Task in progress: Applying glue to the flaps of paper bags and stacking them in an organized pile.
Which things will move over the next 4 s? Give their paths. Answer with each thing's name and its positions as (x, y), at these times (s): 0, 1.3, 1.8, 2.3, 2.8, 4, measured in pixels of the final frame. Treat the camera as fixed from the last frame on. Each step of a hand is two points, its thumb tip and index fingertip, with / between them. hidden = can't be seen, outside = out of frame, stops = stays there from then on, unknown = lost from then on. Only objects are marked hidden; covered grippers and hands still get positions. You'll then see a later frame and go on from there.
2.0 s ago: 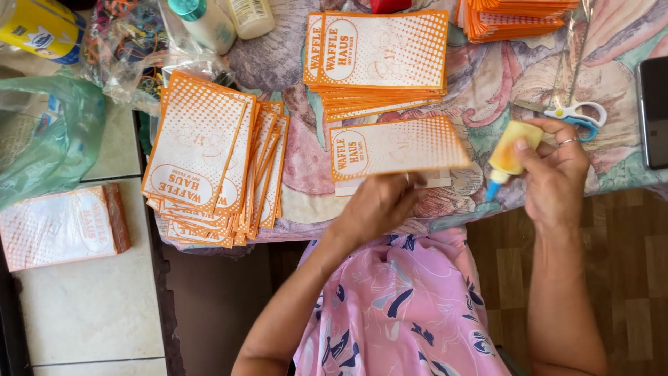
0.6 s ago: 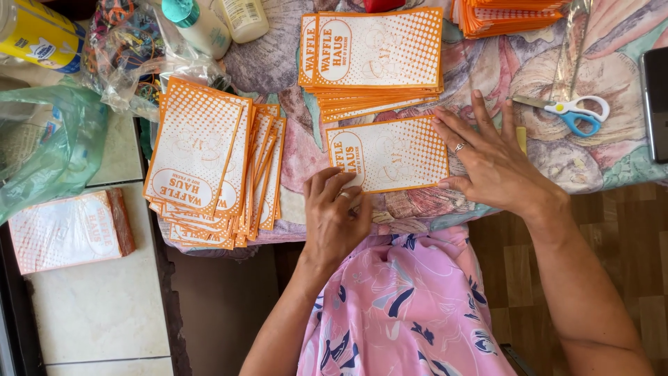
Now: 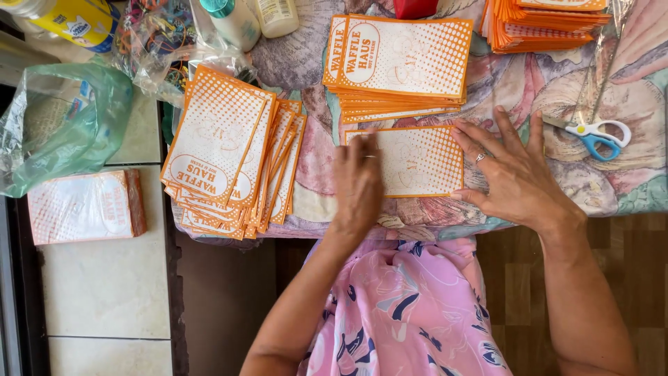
yellow glue bottle with blue nozzle: (535, 162) (535, 162) (529, 172) (531, 152) (507, 131) (434, 183)
orange and white Waffle Haus paper bag: (405, 162) (225, 154) stops
orange and white Waffle Haus paper bag: (405, 56) (406, 154) (404, 147) stops
left hand: (365, 164)/(370, 127) (354, 187)/(354, 181) (385, 164)/(395, 163) (426, 159)/(415, 132) (431, 168)/(428, 117) (418, 142)/(397, 152)
right hand: (455, 197)/(453, 128) (445, 169)/(449, 176) (514, 162)/(532, 148) (516, 154)/(539, 143) (490, 129)/(508, 122) (428, 181)/(439, 177)

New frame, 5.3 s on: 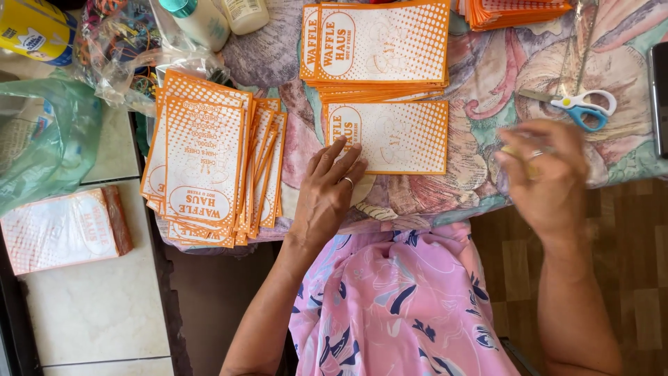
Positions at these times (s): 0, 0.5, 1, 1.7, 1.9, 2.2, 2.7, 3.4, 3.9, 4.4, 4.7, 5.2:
yellow glue bottle with blue nozzle: (519, 160) (533, 174) stops
orange and white Waffle Haus paper bag: (386, 138) (388, 137) (388, 137) (387, 139) (387, 138) (379, 166) (236, 155) (197, 156) stops
orange and white Waffle Haus paper bag: (382, 42) (382, 42) (382, 42) (382, 42) (382, 42) (382, 42) (383, 47) (391, 118) (390, 123) (386, 133) (391, 135) (382, 139)
left hand: (353, 170)/(363, 163) (362, 168)/(369, 166) (360, 169)/(366, 169) (338, 141)/(352, 126) (323, 128)/(321, 110) (422, 242)/(391, 159) (227, 169)/(212, 190) (389, 189)/(382, 148) (388, 163)/(388, 146) (376, 174)/(378, 157) (378, 161)/(378, 154) (390, 157)/(400, 159)
right hand: (499, 148)/(502, 133) (435, 170)/(430, 154) (433, 168)/(438, 130) (435, 173)/(442, 114) (431, 187)/(440, 112) (453, 179)/(441, 126) (441, 76)/(436, 67) (478, 149)/(472, 121) (490, 228)/(503, 197) (595, 178)/(604, 188) (580, 174)/(592, 213) (510, 178)/(524, 157)

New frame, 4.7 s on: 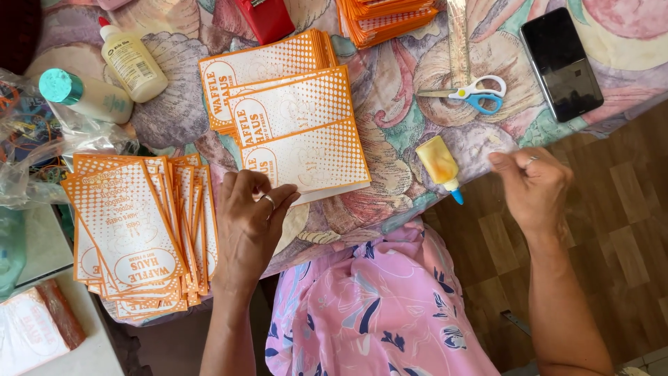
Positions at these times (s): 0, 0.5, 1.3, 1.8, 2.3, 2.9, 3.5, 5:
yellow glue bottle with blue nozzle: (439, 164) (436, 167) (382, 143) (358, 128) (360, 128) (378, 166) (351, 202) (443, 170)
orange and white Waffle Haus paper bag: (306, 162) (300, 167) (301, 179) (300, 177) (299, 178) (299, 180) (292, 175) (291, 189)
left hand: (295, 191)/(292, 185) (311, 183)/(320, 183) (335, 179)/(322, 146) (338, 181)/(323, 145) (344, 190)/(322, 145) (348, 195)/(322, 144) (324, 175)/(322, 165) (304, 233)/(298, 228)
right hand: (490, 154)/(511, 187) (433, 172)/(442, 149) (392, 144)/(401, 126) (371, 128)/(377, 112) (370, 130)/(377, 115) (386, 165)/(396, 153) (362, 200)/(371, 188) (452, 141)/(450, 129)

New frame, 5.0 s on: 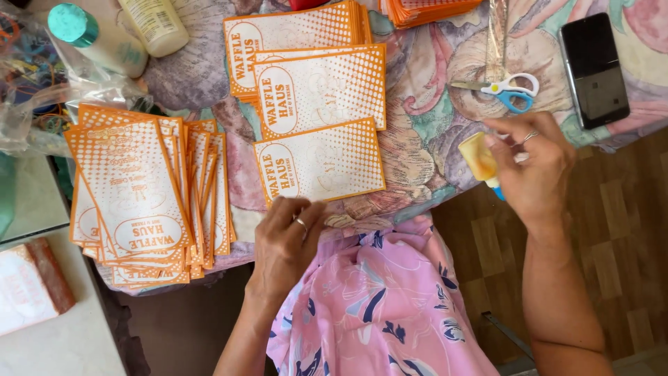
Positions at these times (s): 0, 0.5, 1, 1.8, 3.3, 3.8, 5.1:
orange and white Waffle Haus paper bag: (320, 163) (323, 160) (323, 161) (328, 160) (329, 161) (337, 181) (115, 182)
orange and white Waffle Haus paper bag: (322, 91) (322, 91) (322, 91) (322, 91) (322, 91) (327, 99) (330, 152)
left hand: (327, 211)/(322, 204) (318, 198)/(324, 188) (323, 197)/(322, 183) (310, 168)/(295, 136) (307, 157)/(301, 131) (363, 237)/(343, 174) (348, 190)/(345, 178)
right hand: (488, 133)/(489, 120) (380, 181)/(370, 176) (380, 181)/(375, 167) (386, 188)/(364, 128) (388, 188)/(361, 121) (409, 125)/(383, 109) (389, 150)/(398, 148)

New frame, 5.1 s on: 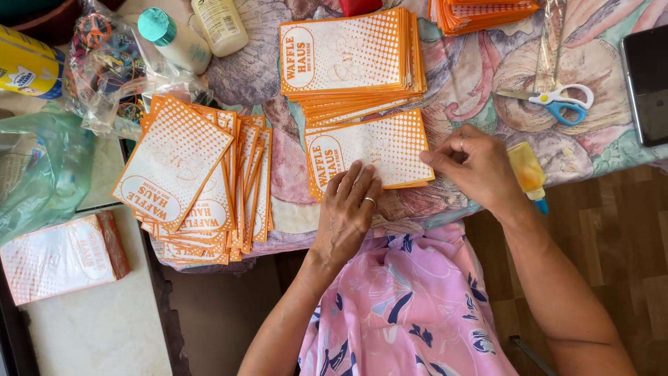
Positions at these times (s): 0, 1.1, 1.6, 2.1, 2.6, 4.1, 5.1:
round dark green and gray cloth: hidden hidden hidden hidden hidden (241, 40) (333, 81)
left hand: (381, 191)/(380, 180) (373, 173)/(370, 171) (384, 170)/(375, 158) (387, 165)/(379, 160) (219, 111)/(208, 137) (167, 100)/(115, 95) (283, 74)/(296, 41)
right hand: (425, 155)/(434, 154) (565, 174)/(577, 141) (629, 183)/(622, 193) (567, 165)/(583, 147) (443, 99)/(439, 80) (258, 21)/(263, 16) (363, 134)/(363, 72)

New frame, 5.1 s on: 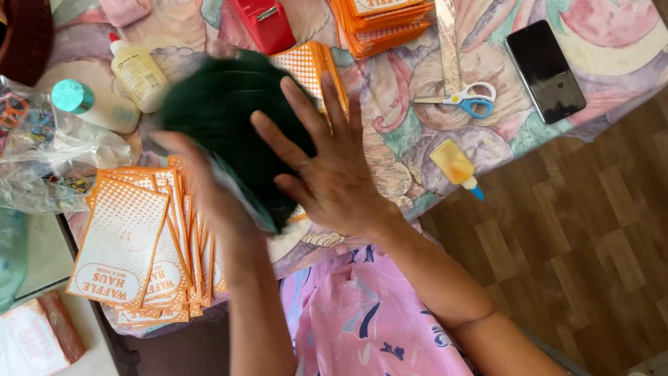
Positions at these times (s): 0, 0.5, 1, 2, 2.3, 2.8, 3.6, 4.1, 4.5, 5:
yellow glue bottle with blue nozzle: (454, 164) (454, 164) (454, 164) (454, 164) (454, 164) (454, 164) (454, 164) (449, 166) (450, 143) (438, 144)
round dark green and gray cloth: (238, 131) (347, 189) (318, 211) (274, 183) (189, 114) (173, 29) (167, 38) stops
red tape dispenser: (263, 21) (263, 21) (263, 21) (263, 21) (263, 21) (263, 21) (241, 0) (252, 26) stops
left hand: (171, 142)/(189, 102) (346, 157)/(350, 159) (301, 186)/(306, 190) (252, 175)/(238, 157) (154, 98)/(140, 104) (154, 30)/(113, 6) (269, 23)/(237, 17) (304, 122)/(286, 114) (320, 206)/(313, 192) (316, 196)/(305, 197)
right hand: (273, 177)/(258, 120) (341, 202)/(342, 155) (400, 196)/(405, 185) (280, 215)/(268, 198) (306, 225)/(293, 208) (432, 211)/(436, 209) (498, 171)/(500, 178) (440, 168)/(448, 142) (460, 138)/(456, 125) (446, 141)/(443, 123)

